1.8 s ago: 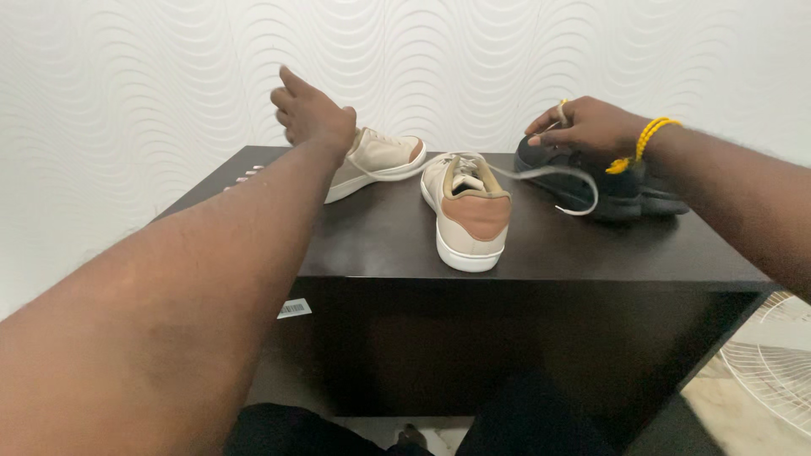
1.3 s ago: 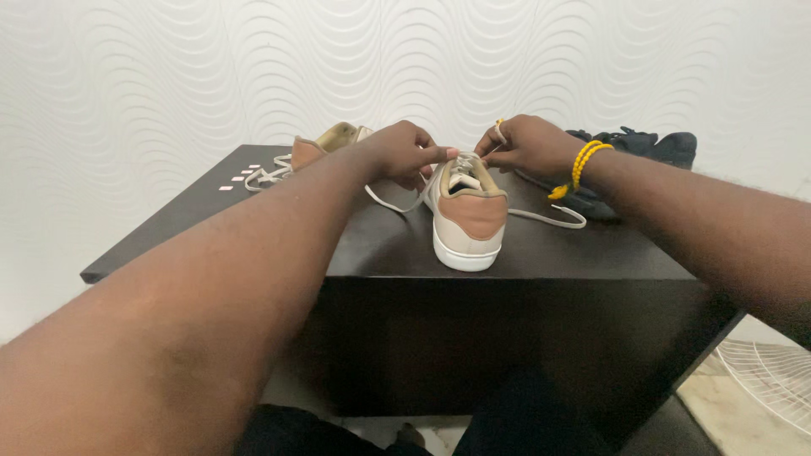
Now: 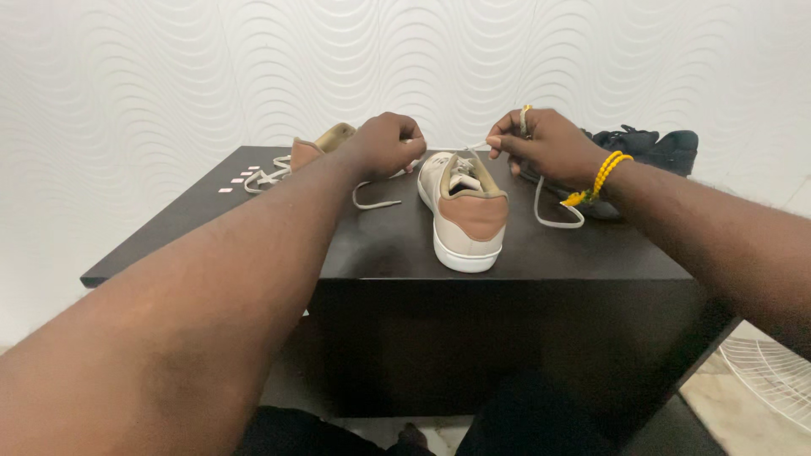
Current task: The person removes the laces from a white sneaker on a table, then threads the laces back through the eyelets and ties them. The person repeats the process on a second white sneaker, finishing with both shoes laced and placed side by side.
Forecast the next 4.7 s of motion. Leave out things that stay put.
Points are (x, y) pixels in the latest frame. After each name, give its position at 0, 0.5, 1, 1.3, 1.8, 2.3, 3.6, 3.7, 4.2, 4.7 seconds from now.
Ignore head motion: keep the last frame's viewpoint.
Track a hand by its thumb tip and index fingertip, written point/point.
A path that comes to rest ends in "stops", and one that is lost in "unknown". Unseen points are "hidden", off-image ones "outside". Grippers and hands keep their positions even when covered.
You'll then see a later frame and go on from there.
beige shoelace: (463, 156) (469, 149) (472, 156) (474, 161) (471, 148) (477, 126) (476, 129) (476, 129) (463, 134) (469, 140)
left hand: (422, 147)/(419, 154) (456, 133)/(448, 132) (423, 160)/(421, 169) (423, 173)/(416, 187) (441, 90)/(454, 97) (471, 91)/(480, 94) (469, 107)/(479, 118) (470, 112)/(479, 121) (466, 111)/(468, 118) (470, 127)/(467, 115)
right hand: (492, 144)/(494, 147) (497, 135)/(505, 136) (513, 161)/(516, 165) (522, 173)/(523, 183) (528, 98)/(518, 112) (489, 98)/(481, 93) (488, 103)/(490, 98) (487, 107)/(493, 92) (479, 125)/(482, 111) (479, 126)/(477, 117)

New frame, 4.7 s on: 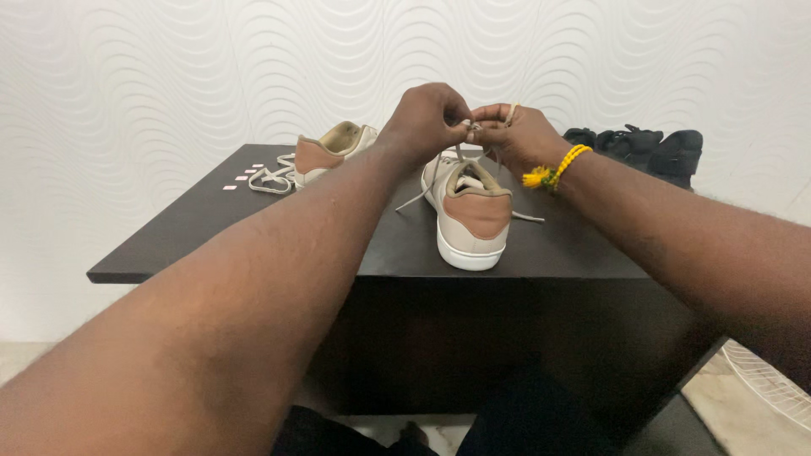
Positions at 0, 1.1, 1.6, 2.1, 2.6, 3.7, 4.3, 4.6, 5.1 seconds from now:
beige sneaker with brown heel: (470, 213) (470, 213) (470, 213) (470, 213) (470, 213) (470, 213) (469, 213) (468, 203) (474, 192)
beige shoelace: (465, 144) (470, 148) (467, 154) (467, 161) (472, 154) (462, 169) (502, 134) stops
left hand: (466, 132)/(463, 120) (438, 116)/(439, 110) (430, 123)/(432, 119) (408, 146)/(408, 153) (471, 170)/(454, 158) (435, 152)/(440, 154) (443, 178)/(446, 195) (447, 190)/(450, 187) (469, 248)/(455, 201)
right hand: (475, 130)/(473, 121) (513, 100)/(509, 112) (504, 116)/(503, 122) (501, 181)/(495, 170) (476, 143)/(477, 151) (496, 184)/(496, 193) (498, 192)/(497, 184) (478, 241)/(498, 164) (480, 249)/(484, 181)

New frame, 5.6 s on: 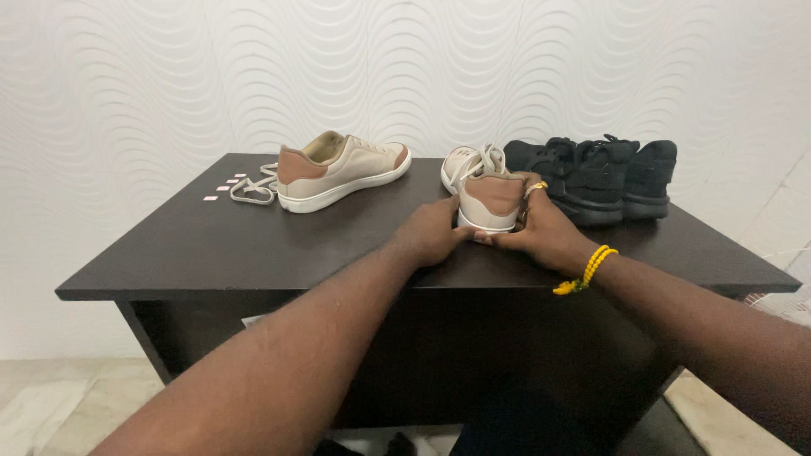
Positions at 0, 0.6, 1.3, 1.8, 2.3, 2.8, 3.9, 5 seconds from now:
beige sneaker with brown heel: (483, 191) (483, 187) (488, 183) (490, 183) stops
beige sneaker with brown heel: (341, 171) (341, 171) (341, 171) (341, 171) (341, 171) (341, 171) (323, 182) (408, 195)
left hand: (479, 231)/(461, 206) (473, 225)/(469, 215) (485, 232)/(468, 200) (484, 237)/(475, 211) (484, 236)/(475, 205) (392, 192)/(404, 176) (334, 194)/(298, 176) (420, 196)/(379, 178)
right hand: (482, 239)/(501, 177) (482, 231)/(521, 164) (490, 222)/(528, 165) (490, 222)/(533, 168) (491, 221)/(535, 164) (438, 244)/(414, 196) (333, 206)/(343, 168) (422, 222)/(416, 169)

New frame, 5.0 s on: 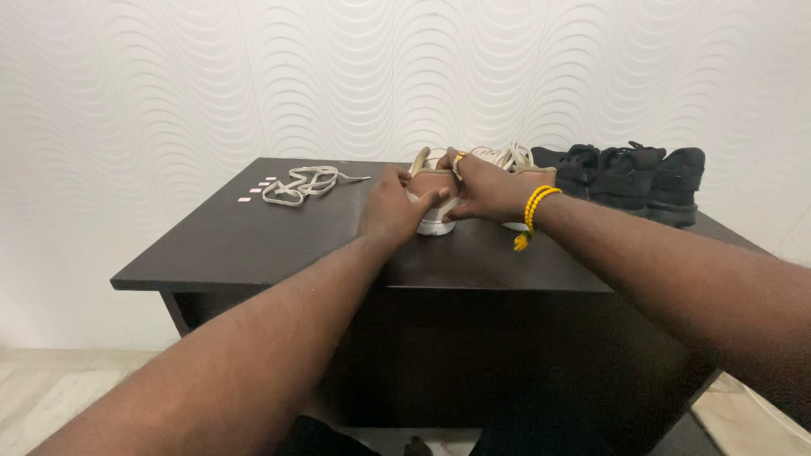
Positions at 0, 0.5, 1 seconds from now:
right hand: (445, 220)/(441, 168) (442, 222)/(459, 184) (443, 204)/(460, 174)

